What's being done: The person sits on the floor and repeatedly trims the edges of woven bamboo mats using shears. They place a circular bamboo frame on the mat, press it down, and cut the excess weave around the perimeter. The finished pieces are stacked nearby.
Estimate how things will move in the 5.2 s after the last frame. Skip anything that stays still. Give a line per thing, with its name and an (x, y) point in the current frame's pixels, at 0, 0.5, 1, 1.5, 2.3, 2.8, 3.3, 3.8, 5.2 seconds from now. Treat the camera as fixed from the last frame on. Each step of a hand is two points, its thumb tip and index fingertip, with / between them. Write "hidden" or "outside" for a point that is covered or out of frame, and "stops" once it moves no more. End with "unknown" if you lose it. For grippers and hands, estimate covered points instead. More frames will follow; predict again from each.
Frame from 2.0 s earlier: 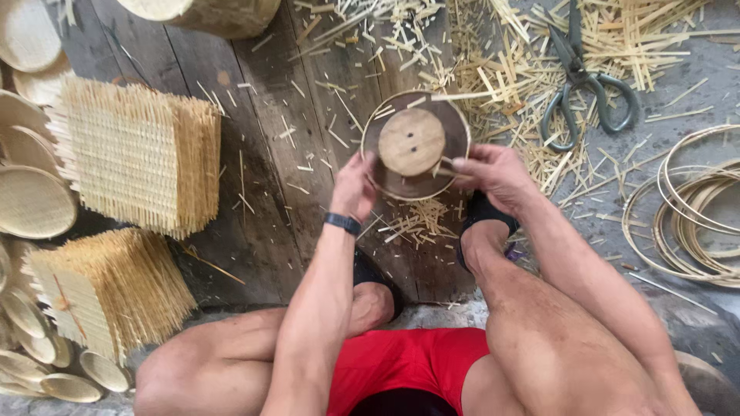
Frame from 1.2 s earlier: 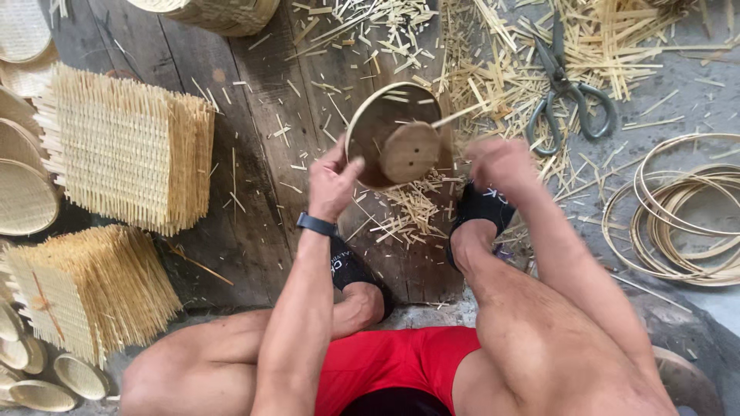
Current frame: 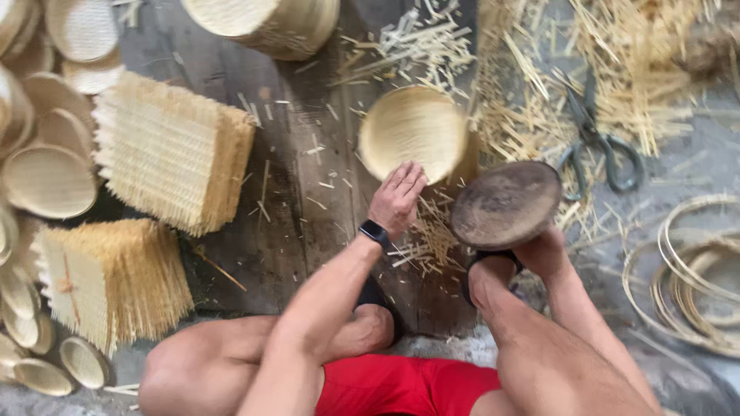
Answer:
round dark wooden mold: (505, 205) (508, 196) (507, 193) (435, 155) (405, 178) hidden hidden hidden hidden
round woven bamboo tray: (413, 135) outside outside outside stops
woven bamboo mat: (158, 148) (158, 148) (158, 148) (155, 137) (317, 134) (419, 158) (416, 162) (411, 162) (405, 193)
left hand: (415, 190)/(430, 172) (255, 12)/outside (263, 17)/outside (254, 127)/(177, 77) (324, 194)/(331, 176) (384, 175)/(352, 149) (375, 173)/(365, 165) (400, 207)/(426, 167) (456, 213)/(447, 165)
right hand: (538, 218)/(512, 205) (542, 210)/(514, 195) (543, 209)/(512, 197) (457, 165)/(456, 157) (488, 173)/(480, 171) (613, 105)/(618, 114) (465, 171)/(474, 165) (461, 173)/(473, 164) outside

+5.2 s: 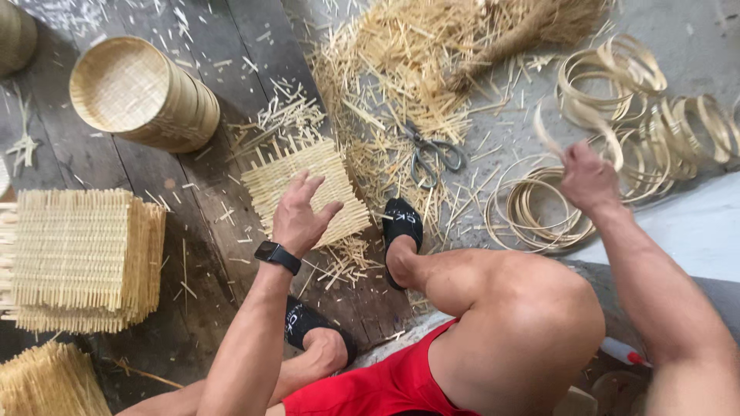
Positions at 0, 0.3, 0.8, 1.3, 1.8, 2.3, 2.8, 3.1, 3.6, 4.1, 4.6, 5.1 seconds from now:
thin bamboo hoop: (578, 133) (425, 140) (395, 206) (374, 237) (357, 206) (313, 187) (313, 188) (298, 172) (316, 186) (300, 165) (314, 191) (313, 193)
left hand: (340, 203)/(320, 173) (348, 147)/(358, 132) (317, 162)/(329, 166) (264, 137)/(295, 195) (267, 144)/(289, 173) (253, 150)/(258, 166) (245, 153)/(244, 183) (218, 147)/(225, 178) (245, 155)/(268, 175) (224, 159)/(239, 181) (276, 206)/(271, 204) (280, 208)/(270, 207)
right hand: (562, 156)/(566, 156) (504, 104)/(499, 130) (348, 158)/(337, 140) (305, 198)/(306, 187) (311, 162)/(310, 147) (341, 117)/(345, 143) (343, 119)/(358, 146) (349, 113)/(350, 144) (349, 120)/(357, 147) (358, 115)/(342, 138) (343, 169)/(344, 163) (340, 170)/(342, 165)

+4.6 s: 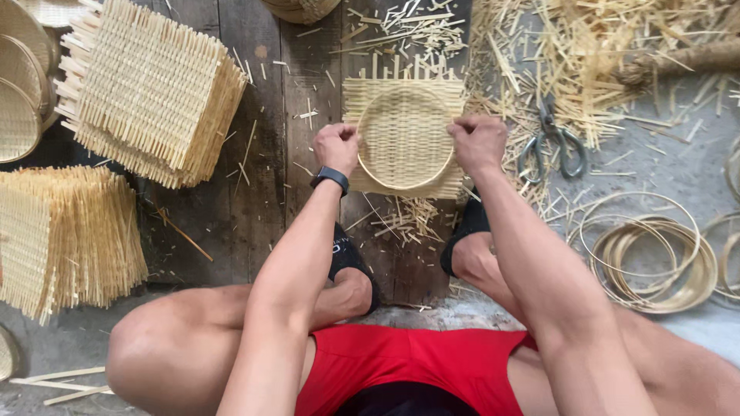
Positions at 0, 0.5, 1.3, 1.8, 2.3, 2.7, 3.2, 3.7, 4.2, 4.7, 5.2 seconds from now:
round dark wooden mold: hidden hidden hidden hidden hidden hidden hidden hidden (429, 125) (417, 148) (422, 149)
woven bamboo mat: (405, 135) (405, 135) (405, 135) (405, 135) (405, 135) (418, 125) (420, 121) (411, 137) (449, 142) (426, 142) (432, 141)
thin bamboo hoop: (407, 138) (404, 138) (406, 139) (407, 138) (407, 145) (417, 136) (419, 141) (409, 152) (413, 151) (417, 150) (421, 150)
large metal shears: (549, 133) (549, 133) (549, 133) (549, 133) (549, 133) (549, 133) (549, 133) (549, 133) (549, 133) (539, 143) (529, 194)
left hand: (359, 135)/(355, 129) (361, 137)/(351, 131) (362, 136)/(357, 133) (363, 135)/(346, 123) (363, 145)/(357, 139) (402, 98)/(402, 92) (410, 98)/(411, 101) (405, 100)/(403, 105) (427, 152)/(437, 148) (442, 155)/(414, 111) (437, 181)/(447, 128)
right hand: (451, 129)/(455, 123) (446, 128)/(451, 123) (452, 131)/(454, 137) (451, 130)/(460, 126) (451, 138)/(457, 136) (381, 193)/(393, 129) (405, 168)/(398, 143) (434, 99)/(427, 102) (612, 151)/(614, 161) (529, 174)/(557, 157) (511, 196)/(532, 205)

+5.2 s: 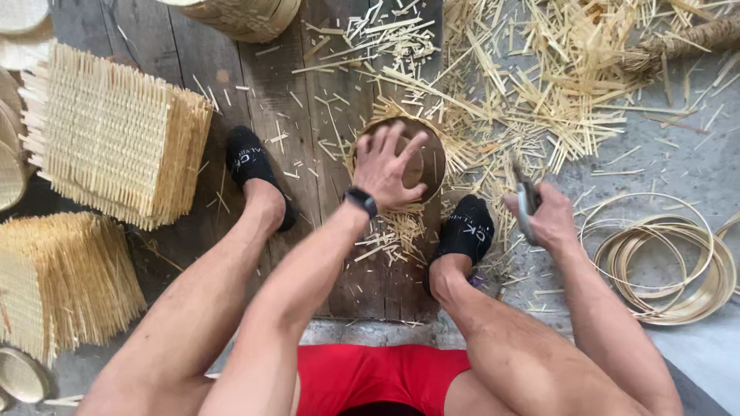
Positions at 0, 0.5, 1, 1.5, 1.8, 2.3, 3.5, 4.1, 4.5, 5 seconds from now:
round dark wooden mold: (401, 159) (413, 168) (411, 171) (411, 171) (411, 173) (405, 178) stops
woven bamboo mat: (401, 162) (415, 172) (413, 173) (410, 173) (408, 175) (402, 177) stops
thin bamboo hoop: (400, 161) (413, 169) (411, 171) (410, 172) (410, 173) (404, 178) stops
large metal shears: (525, 196) (486, 158) (476, 152) (477, 159) (475, 159) (469, 158) (470, 155) (475, 149) (459, 156) (455, 151)
left hand: (421, 192)/(425, 137) (430, 199)/(419, 147) (422, 199)/(425, 152) (432, 193)/(424, 152) (422, 200)/(430, 164) (423, 214)/(433, 165) (428, 198)/(388, 149) (414, 208)/(399, 148) (408, 217)/(419, 159) (416, 208)/(414, 154)
right hand: (505, 200)/(529, 207) (510, 165)/(525, 160) (497, 164)/(516, 158) (498, 167)/(518, 170) (503, 162)/(518, 171) (493, 161)/(507, 161) (480, 176)/(501, 163) (486, 175)/(516, 151) (476, 174)/(504, 159) (476, 166)/(500, 158)

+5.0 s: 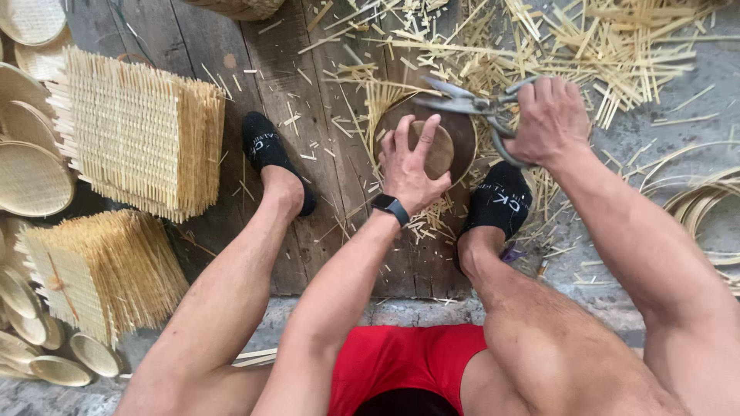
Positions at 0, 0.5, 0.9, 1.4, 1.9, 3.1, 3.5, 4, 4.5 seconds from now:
round dark wooden mold: (425, 142) (422, 145) (421, 141) (420, 144) (421, 150) (420, 163) (419, 142) stops
woven bamboo mat: (423, 141) (421, 143) (421, 141) (420, 144) (421, 150) (420, 163) (419, 142) stops
thin bamboo hoop: (425, 142) (422, 145) (421, 141) (420, 144) (421, 150) (420, 163) (419, 142) stops
large metal shears: (486, 107) (481, 106) (480, 105) (500, 108) (503, 114) (504, 106) (587, 154) (601, 55) (581, 107)
left hand: (444, 176)/(437, 115) (418, 189)/(450, 133) (437, 173)/(423, 111) (414, 185)/(446, 128) (416, 187)/(454, 149) (422, 205)/(453, 175) (448, 162)/(425, 110) (368, 65)/(305, 81) (532, 45)/outside
right hand: (511, 123)/(541, 110) (514, 107)/(533, 106) (515, 112)/(533, 106) (527, 106)/(549, 106) (529, 115)/(546, 113) (534, 111)/(562, 116) (559, 165)/(579, 155) (578, 78)/(600, 86) (571, 139)/(613, 115)

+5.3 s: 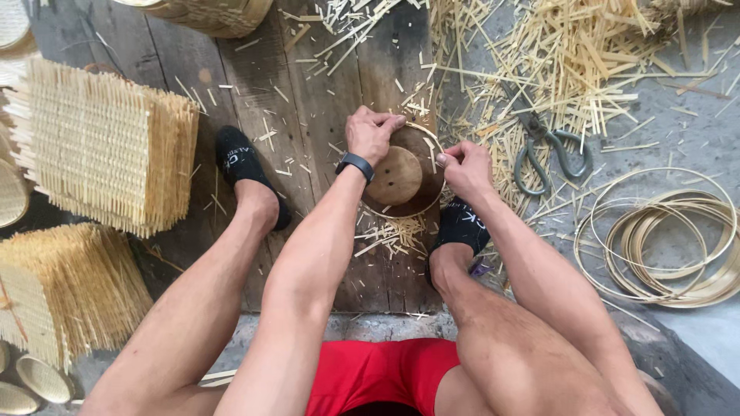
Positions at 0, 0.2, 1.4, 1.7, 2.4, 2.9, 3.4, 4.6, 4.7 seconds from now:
round dark wooden mold: (399, 172) (398, 170) (382, 146) (406, 141) (457, 209) (458, 196) (458, 194) (363, 148) (363, 148)
woven bamboo mat: (399, 171) (399, 170) (385, 146) (399, 125) (365, 130) outside outside hidden hidden
thin bamboo hoop: (399, 171) (399, 170) (385, 146) (399, 125) (365, 130) outside outside hidden hidden
woven bamboo mat: (83, 139) (83, 139) (83, 139) (83, 139) (83, 139) (83, 139) (83, 139) (148, 69) (270, 98)
left hand: (404, 117)/(394, 114) (349, 116)/(348, 115) (371, 178)/(372, 172) (380, 159)/(374, 130) (411, 172)/(398, 140) outside outside (167, 143)/(162, 141) (287, 168)/(289, 164)
right hand: (441, 154)/(447, 155) (437, 172)/(449, 166) (424, 171)/(424, 167) (405, 158)/(438, 125) (508, 192)/(473, 188) (509, 179)/(478, 173) (502, 183)/(479, 178) (454, 130)/(445, 131) (469, 126)/(441, 134)

